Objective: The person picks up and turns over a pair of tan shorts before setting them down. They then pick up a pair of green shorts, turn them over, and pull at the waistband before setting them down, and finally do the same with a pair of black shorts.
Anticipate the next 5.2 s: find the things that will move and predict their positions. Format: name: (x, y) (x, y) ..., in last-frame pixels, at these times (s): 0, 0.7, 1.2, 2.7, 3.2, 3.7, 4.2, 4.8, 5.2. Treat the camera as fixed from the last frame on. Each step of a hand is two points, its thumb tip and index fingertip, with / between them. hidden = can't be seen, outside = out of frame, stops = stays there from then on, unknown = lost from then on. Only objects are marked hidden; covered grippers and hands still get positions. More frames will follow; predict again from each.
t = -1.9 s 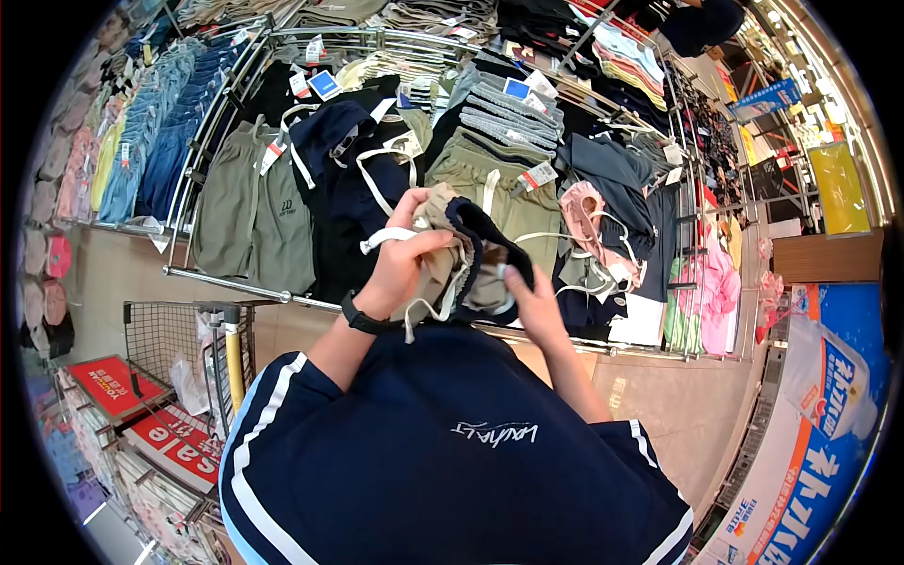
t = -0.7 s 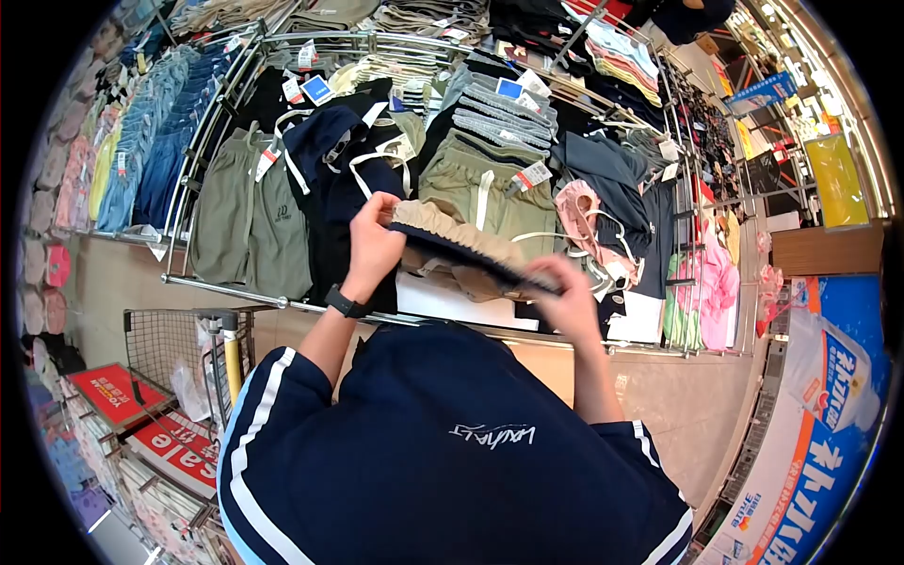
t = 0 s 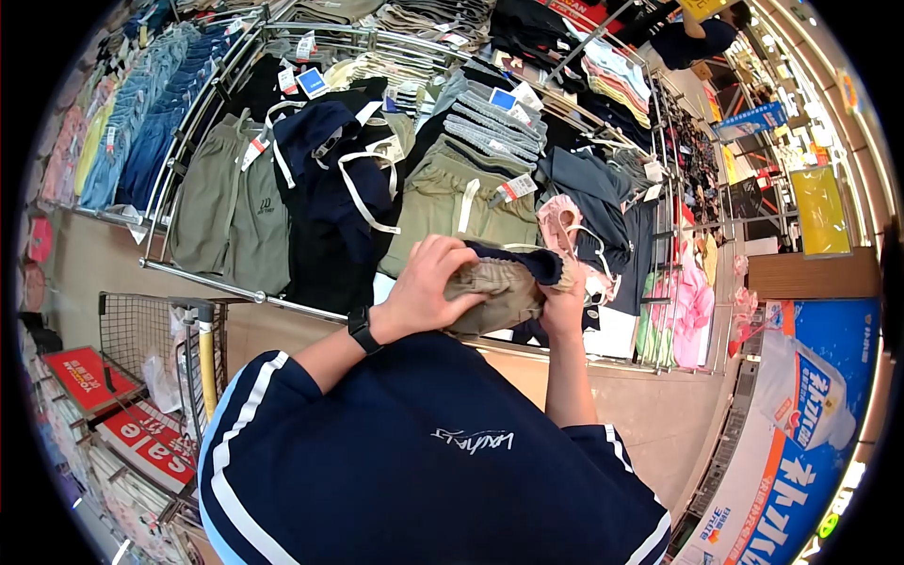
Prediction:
tan shorts with navy waistband: (501, 288) (507, 283) (493, 285) (539, 254) (563, 240) (522, 242) (522, 273) (498, 280) (519, 264)
left hand: (482, 289)/(476, 262) (459, 243)/(472, 251) (460, 278)/(478, 271) (480, 200)/(472, 188) (536, 236)/(543, 165) (508, 157)/(504, 135) (495, 274)/(484, 208) (459, 267)/(496, 243) (474, 280)/(516, 241)
right hand: (530, 270)/(530, 261) (581, 238)/(560, 225) (534, 271)/(527, 246) (603, 224)/(620, 225) (560, 260)/(571, 230) (531, 267)/(512, 240) (544, 273)/(546, 236) (526, 296)/(529, 261) (520, 289)/(549, 220)

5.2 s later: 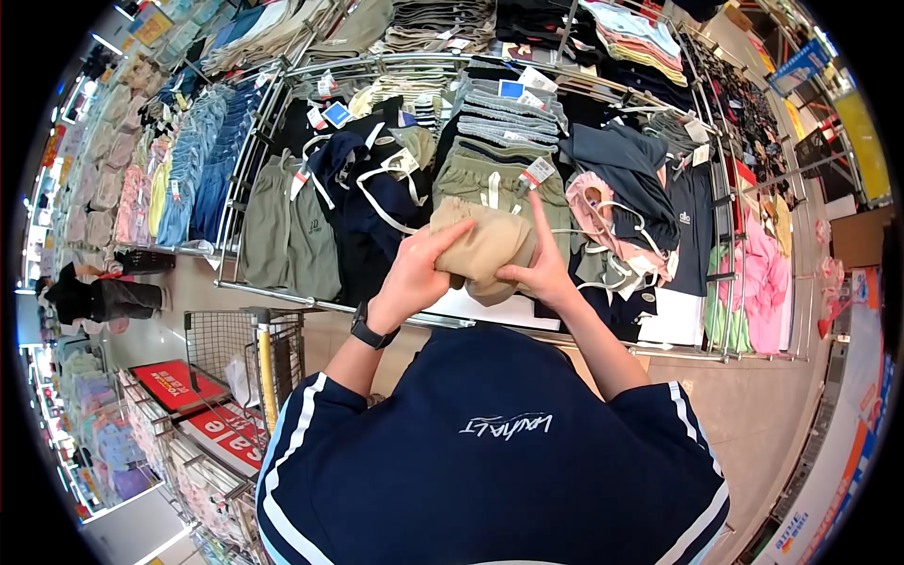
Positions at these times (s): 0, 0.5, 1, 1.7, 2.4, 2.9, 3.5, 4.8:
tan shorts with navy waistband: (483, 247) (475, 271) (479, 272) (335, 239) (305, 264) stops
green cargo shorts with white drawstring: (501, 195) (501, 195) (501, 195) (501, 195) (498, 227) (506, 230) (506, 236) (499, 239)
left hand: (445, 268)/(475, 225) (451, 229)/(435, 228) (471, 288)/(478, 265) (328, 256)/(315, 243) (460, 286)/(442, 259) (429, 268)/(425, 264) (427, 270)/(421, 270) (435, 275)/(427, 274)
right hand: (495, 272)/(527, 198) (514, 272)/(508, 217) (501, 268)/(497, 240) (495, 272)/(495, 257) (552, 287)/(568, 274) (549, 282)/(566, 279) (552, 253)/(550, 262) (551, 260)/(558, 259)

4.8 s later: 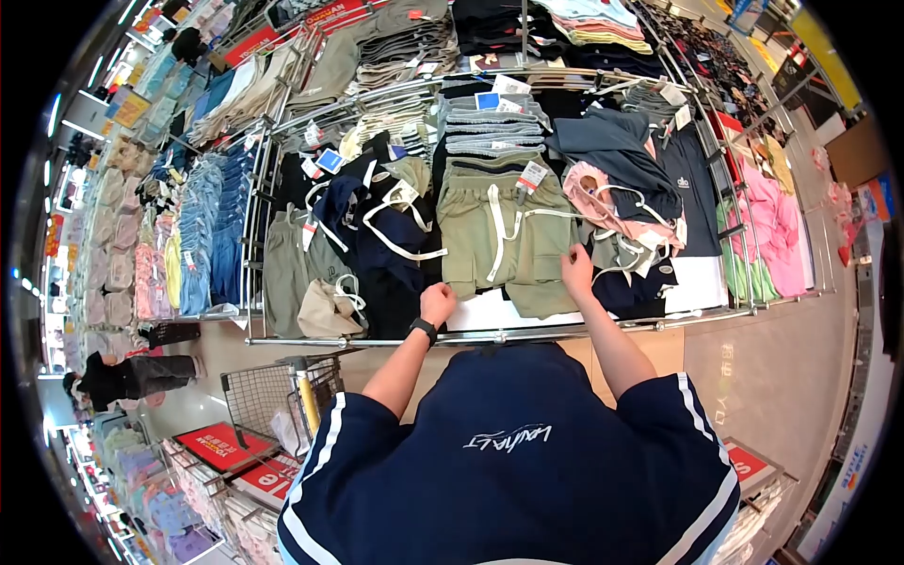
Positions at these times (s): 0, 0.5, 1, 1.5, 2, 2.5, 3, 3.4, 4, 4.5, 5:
green cargo shorts with white drawstring: (507, 246) (515, 252) (502, 272) (518, 275) (517, 275) (502, 286) (521, 289) (513, 266) (510, 259) (557, 281) (535, 280)
left hand: (456, 294)/(449, 294) (419, 266)/(432, 268) (445, 259)/(470, 255) (448, 284)/(455, 269) (429, 282)/(447, 267) (474, 296)/(481, 275) (468, 279)/(482, 271) (427, 246)/(430, 229) (457, 288)/(457, 250) (507, 259)/(523, 255) (525, 329)/(524, 285)
right hand: (563, 255)/(569, 253) (553, 263)/(537, 268) (553, 246)/(525, 244) (584, 218)/(561, 215) (587, 225)/(567, 223) (511, 307)/(526, 259) (548, 277)/(544, 270) (557, 273)/(556, 274) (540, 238)/(522, 232) (571, 271)/(546, 260) (564, 243)/(537, 241)

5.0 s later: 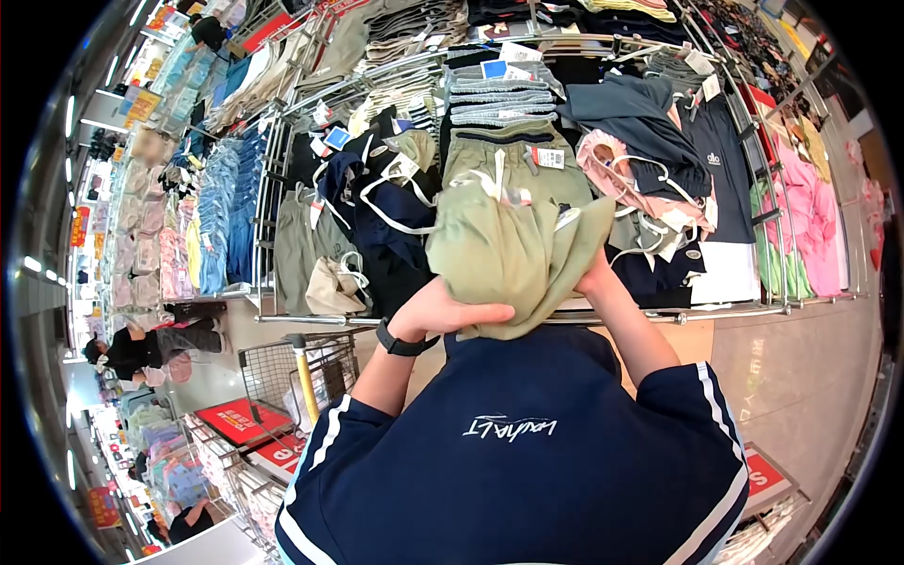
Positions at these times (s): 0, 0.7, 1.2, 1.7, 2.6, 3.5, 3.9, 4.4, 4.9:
green cargo shorts with white drawstring: (508, 257) (479, 246) (526, 268) (535, 253) (491, 260) (488, 259) (502, 245) (524, 236) (542, 234)
left hand: (506, 316)/(511, 264) (415, 252)/(450, 212) (464, 253)/(451, 227) (504, 270)/(507, 258) (424, 240)/(433, 222) (481, 229)/(472, 222) (514, 245)/(501, 228) (464, 249)/(473, 219) (471, 246)/(478, 220)
right hand: (568, 217)/(537, 215) (568, 266)/(525, 242) (557, 225)/(551, 200) (552, 234)/(555, 207) (577, 240)/(559, 219) (508, 263)/(503, 251) (522, 257)/(517, 220) (575, 232)/(579, 197) (596, 202)/(577, 169)

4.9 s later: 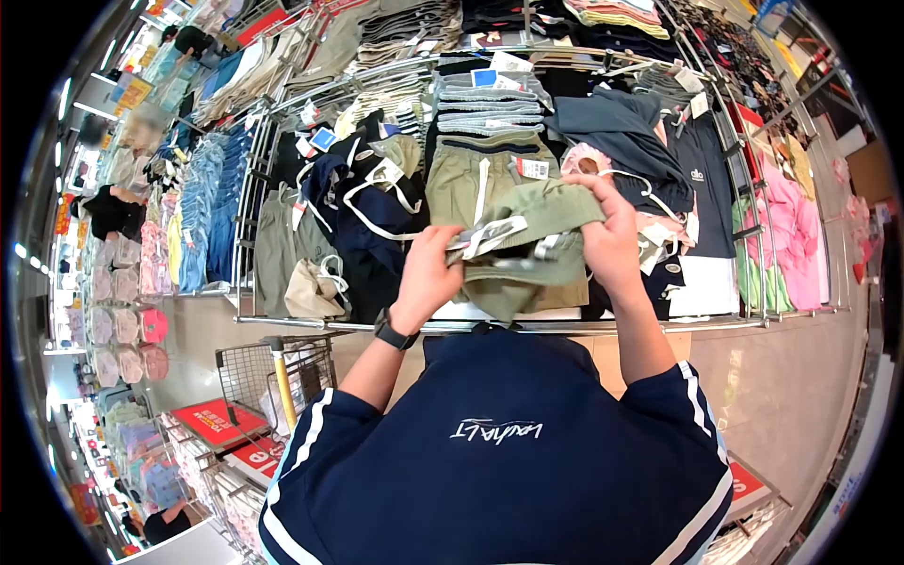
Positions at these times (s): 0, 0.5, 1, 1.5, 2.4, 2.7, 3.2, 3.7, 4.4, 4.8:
green cargo shorts with white drawstring: (525, 246) (507, 249) (515, 273) (496, 287) (513, 260) (510, 277) (507, 277) (565, 257) (555, 265) (546, 262)
left hand: (454, 255)/(461, 230) (415, 216)/(436, 207) (480, 277)/(491, 259) (483, 271)/(492, 255) (476, 296)/(483, 258) (483, 318)/(487, 239) (475, 271)/(462, 266) (487, 305)/(497, 269) (505, 291)/(496, 248) (482, 276)/(478, 263)
right hand: (580, 217)/(563, 184) (573, 204)/(544, 198) (554, 229)/(531, 221) (505, 282)/(514, 235) (530, 282)/(523, 247) (526, 278)/(521, 232) (552, 291)/(536, 256) (601, 244)/(612, 217) (585, 276)/(600, 257) (593, 266)/(611, 238)

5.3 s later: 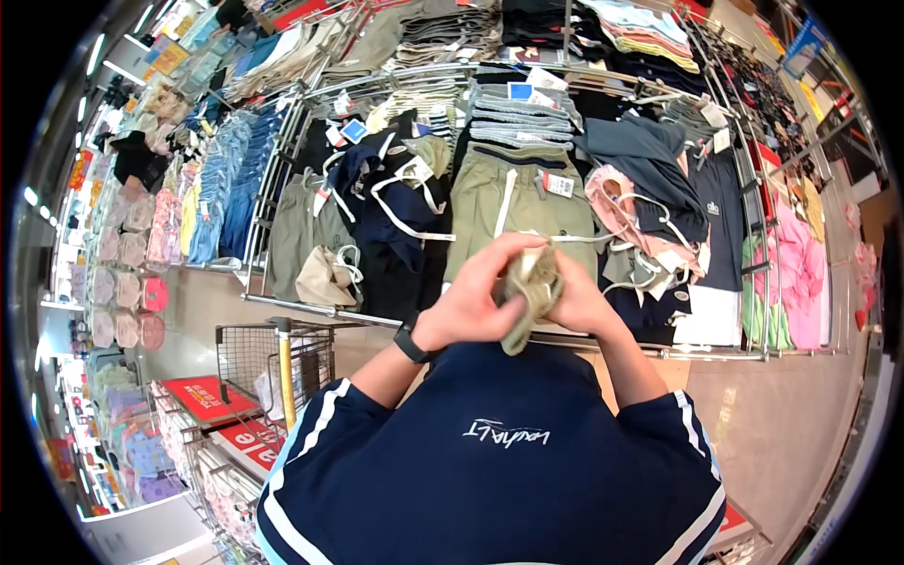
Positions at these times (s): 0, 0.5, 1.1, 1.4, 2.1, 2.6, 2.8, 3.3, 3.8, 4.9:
green cargo shorts with white drawstring: (528, 290) (545, 253) (399, 219) (390, 201) (372, 190) (349, 201) (336, 216) stops
green shorts with navy waistband: (520, 212) (520, 212) (520, 212) (520, 212) (520, 212) (520, 212) (520, 212) (429, 219) (330, 232) (224, 248)
left hand: (532, 299)/(539, 242) (477, 266)/(517, 270) (380, 225)/(374, 210) (422, 246)/(365, 221) (335, 200)/(330, 204) (382, 252)/(362, 228) (442, 286)/(437, 265) (490, 312)/(468, 273) (421, 231)/(450, 205) (337, 197)/(346, 187)
right hand: (525, 310)/(525, 243) (555, 253)/(574, 201) (531, 287)/(538, 245) (557, 288)/(575, 252) (574, 289)/(593, 262) (580, 279)/(589, 276) (582, 273)/(588, 271) (545, 236)/(537, 228) (605, 217)/(575, 181) (462, 243)/(474, 241)

